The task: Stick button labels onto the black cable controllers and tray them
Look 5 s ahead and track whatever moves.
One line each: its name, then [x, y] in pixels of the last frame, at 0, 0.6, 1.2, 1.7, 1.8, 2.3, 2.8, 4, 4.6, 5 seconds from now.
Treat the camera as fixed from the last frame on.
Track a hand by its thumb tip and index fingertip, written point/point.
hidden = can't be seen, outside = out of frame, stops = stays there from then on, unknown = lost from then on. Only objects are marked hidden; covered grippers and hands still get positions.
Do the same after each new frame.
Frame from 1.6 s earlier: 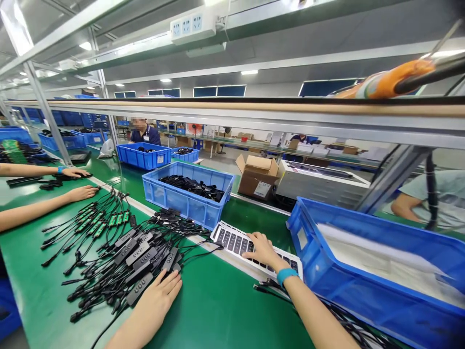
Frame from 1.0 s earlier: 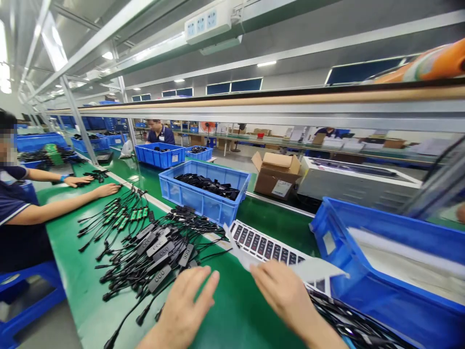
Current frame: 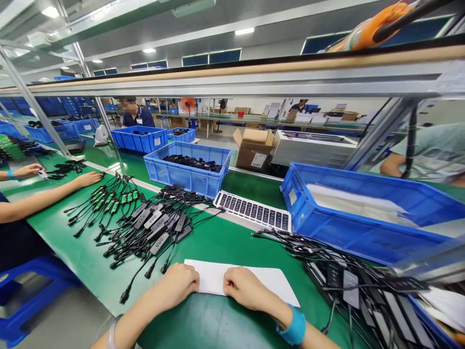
white sheet of black button labels: [240, 281] [240, 281] [236, 278] [237, 280] [239, 281] [236, 275] [234, 272] [231, 263] [232, 258] [232, 256]
left hand: [196, 283]/[195, 291] [196, 282]/[201, 284] [222, 282]/[220, 283] [225, 283]/[223, 286] [226, 282]/[223, 289] [231, 284]/[231, 283] [239, 289]/[237, 285] [253, 287]/[249, 284] [255, 280]/[258, 283] [251, 263]/[251, 270]
right hand: [230, 289]/[226, 295] [229, 283]/[227, 293] [238, 283]/[237, 294] [246, 293]/[235, 293] [248, 295]/[236, 293] [237, 280]/[234, 286] [248, 287]/[247, 295] [271, 299]/[268, 306] [279, 290]/[276, 298] [277, 275]/[274, 283]

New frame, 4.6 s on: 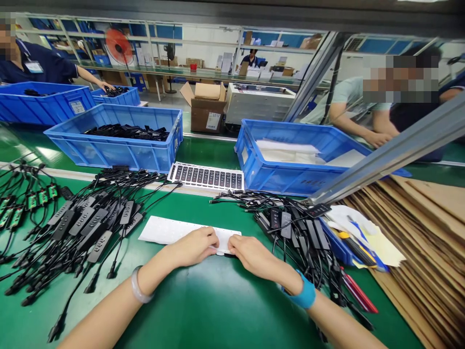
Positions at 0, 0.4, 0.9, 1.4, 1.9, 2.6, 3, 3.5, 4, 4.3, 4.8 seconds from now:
white sheet of black button labels: [190, 235] [191, 233] [190, 236] [196, 223] [196, 239] [177, 243] [174, 249] [177, 253] [173, 249] [167, 261] [168, 251]
black button label: hidden hidden hidden hidden hidden hidden hidden hidden hidden [197, 214] [217, 195]
left hand: [213, 248]/[216, 249] [209, 233]/[210, 238] [207, 229]/[211, 232] [174, 231]/[186, 220] [180, 247]/[196, 235] [175, 244]/[181, 229] [167, 250]/[182, 222] [166, 252]/[178, 223] [167, 244]/[168, 215] [181, 208]/[185, 211] [176, 194]/[179, 196]
right hand: [234, 247]/[232, 255] [232, 235]/[230, 242] [233, 228]/[231, 233] [244, 207]/[243, 205] [251, 212]/[245, 208] [251, 196]/[250, 193] [206, 199]/[198, 198] [200, 204]/[199, 209] [214, 188]/[214, 191] [197, 206]/[192, 210] [223, 189]/[225, 189]

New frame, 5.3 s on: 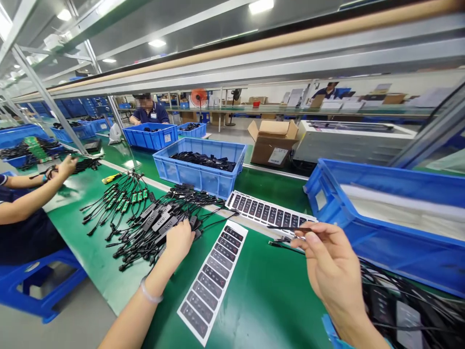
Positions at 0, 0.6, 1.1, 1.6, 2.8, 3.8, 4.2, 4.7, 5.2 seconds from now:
white sheet of black button labels: [214, 276] [214, 276] [214, 276] [214, 276] [214, 276] [214, 276] [213, 273] [213, 268] [218, 261]
black cable controller: [190, 225] [243, 248] [250, 261] [250, 261] [250, 256] [369, 296] hidden hidden hidden
black cable controller: hidden [192, 237] [192, 237] [192, 237] [192, 237] [192, 237] [192, 237] [192, 237] [205, 239]
black button label: [287, 229] [265, 254] [250, 260] [250, 261] [250, 256] [369, 296] hidden hidden hidden
black button label: [233, 233] [233, 233] [233, 233] [233, 233] [233, 233] [233, 233] [235, 233] [261, 216] [261, 227]
left hand: [193, 232]/[190, 225] [253, 265]/[248, 247] [260, 278]/[257, 254] [260, 276]/[258, 254] [263, 280]/[260, 268] [256, 294]/[252, 263] [249, 298]/[249, 267] [233, 272]/[236, 256] [204, 242]/[202, 238]
right hand: [307, 231]/[310, 230] [272, 238]/[275, 240] [251, 242]/[255, 247] [251, 242]/[254, 247] [238, 267]/[242, 236] unknown

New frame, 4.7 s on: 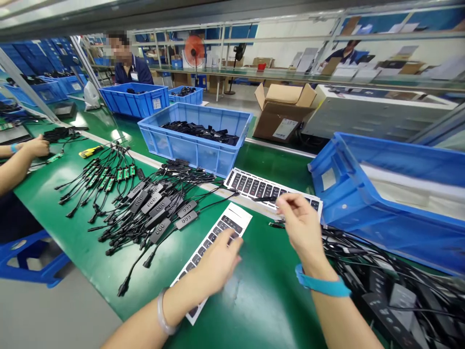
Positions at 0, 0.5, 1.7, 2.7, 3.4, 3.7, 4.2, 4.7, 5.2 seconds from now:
black cable controller: [186, 220] [201, 222] [238, 240] [239, 240] [238, 239] [241, 237] [237, 241] [242, 242] [382, 284]
black button label: [267, 199] [277, 215] [259, 230] [243, 238] [243, 238] [245, 235] [241, 240] [248, 242] [388, 286]
left hand: [230, 254]/[234, 238] [200, 225]/[197, 220] [246, 258]/[240, 236] [248, 256]/[241, 235] [250, 255]/[240, 235] [251, 261]/[244, 237] [244, 241]/[245, 253] [250, 263]/[252, 243] [232, 265]/[241, 251]
right hand: [275, 201]/[275, 203] [285, 214]/[286, 213] [255, 219]/[259, 218] [239, 228]/[244, 226] [238, 228]/[244, 223] [233, 244]/[238, 215] [238, 231]/[231, 219] [244, 223]/[234, 214] [375, 257]/[368, 244]

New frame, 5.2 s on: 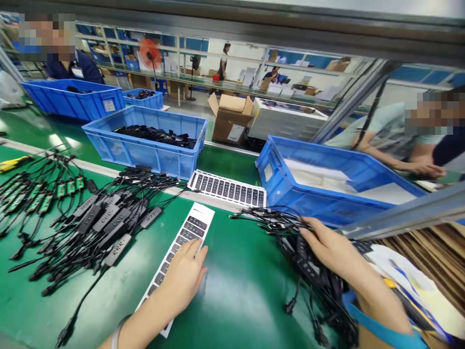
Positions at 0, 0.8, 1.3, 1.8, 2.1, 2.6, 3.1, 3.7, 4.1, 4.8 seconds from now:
white sheet of black button labels: [177, 260] [174, 261] [173, 258] [173, 279] [174, 281] [181, 280] [175, 259] stops
black cable controller: [151, 217] [151, 217] [151, 217] [151, 217] [151, 217] [151, 217] [149, 218] [133, 205] [173, 216] [202, 238]
black button label: [197, 223] [192, 221] [198, 229] [199, 236] [200, 242] [208, 230] [230, 207] [233, 201] [220, 221] [204, 235]
black button label: [194, 230] [190, 230] [196, 232] [197, 242] [195, 250] [200, 242] [188, 227] stops
left hand: [200, 264]/[207, 249] [199, 263]/[206, 250] [199, 258]/[205, 241] [191, 228]/[182, 215] [195, 229]/[183, 220] [193, 228]/[187, 221] [155, 225]/[157, 213] [140, 206]/[133, 201] [181, 222]/[175, 212] [212, 253]/[206, 231]
right hand: [297, 228]/[292, 219] [193, 224]/[188, 220] [197, 218]/[195, 223] [196, 231]/[191, 229] [197, 231]/[192, 232] [204, 230]/[201, 225] [238, 206]/[238, 203] [240, 206]/[244, 196] [227, 212]/[226, 208] [203, 228]/[205, 222]

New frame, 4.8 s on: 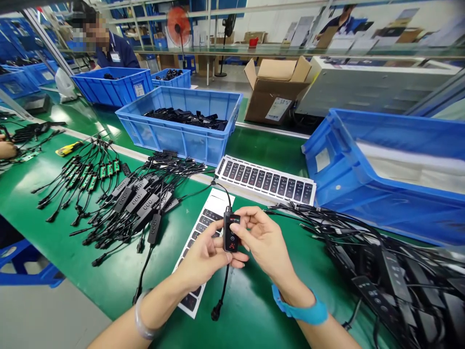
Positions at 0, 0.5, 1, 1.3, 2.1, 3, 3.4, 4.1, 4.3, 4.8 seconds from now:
black cable controller: [229, 233] [229, 233] [229, 233] [228, 235] [230, 231] [315, 265] stops
black button label: [233, 233] [233, 233] [232, 233] [230, 234] [230, 231] [315, 265] stops
black button label: [212, 215] [212, 215] [212, 215] [212, 215] [212, 215] [217, 218] [216, 217] [231, 222] [234, 223] [234, 224]
left hand: [241, 253]/[235, 226] [241, 254]/[235, 226] [241, 251]/[233, 225] [242, 253]/[231, 225] [237, 238]/[239, 243] [226, 249]/[231, 238] [231, 252]/[235, 239] [216, 242]/[223, 224] [214, 238]/[215, 209] [202, 220]/[209, 212]
right hand: [232, 223]/[234, 216] [231, 224]/[234, 217] [229, 224]/[232, 217] [229, 224]/[231, 217] [232, 220]/[223, 212] [216, 222]/[215, 209] [215, 222]/[208, 210] [227, 210]/[223, 206] [231, 210]/[227, 209] [241, 212]/[240, 215]

